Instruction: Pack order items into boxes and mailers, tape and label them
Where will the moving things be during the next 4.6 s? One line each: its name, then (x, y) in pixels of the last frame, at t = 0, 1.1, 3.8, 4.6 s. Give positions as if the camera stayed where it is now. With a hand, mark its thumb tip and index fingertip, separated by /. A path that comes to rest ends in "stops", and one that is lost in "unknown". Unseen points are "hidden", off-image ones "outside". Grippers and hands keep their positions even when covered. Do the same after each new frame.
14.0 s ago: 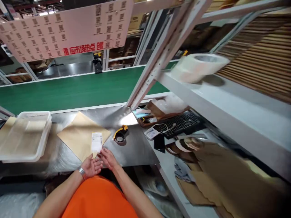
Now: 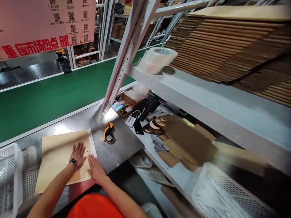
left hand: (84, 157)/(85, 147) (87, 171)/(84, 146) (90, 173)/(85, 143) (92, 175)/(86, 146)
right hand: (89, 171)/(86, 158) (98, 176)/(98, 179) (168, 187)/(164, 172) (93, 159)/(89, 151)

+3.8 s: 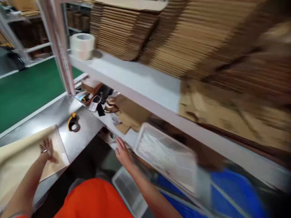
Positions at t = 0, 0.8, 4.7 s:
tan paper mailer: (30, 162) (35, 163) (37, 154)
left hand: (58, 163)/(52, 140) (62, 165)/(55, 141) (45, 169)/(47, 168)
right hand: (117, 148)/(113, 138) (62, 151)/(58, 145) (37, 165)/(44, 163)

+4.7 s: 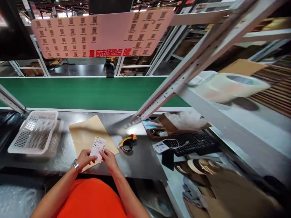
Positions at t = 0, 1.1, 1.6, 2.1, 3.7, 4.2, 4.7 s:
white shipping label: (98, 148) (111, 150) (110, 153) (113, 164) (142, 190) (110, 162) (99, 151)
left hand: (98, 158)/(97, 158) (113, 160)/(109, 162) (112, 162)/(109, 164) (115, 170)/(114, 168) (141, 180)/(139, 184) (110, 173)/(113, 174) (89, 164)/(88, 167)
right hand: (99, 150)/(98, 153) (118, 164)/(114, 167) (117, 167)/(114, 170) (117, 170)/(114, 174) unknown

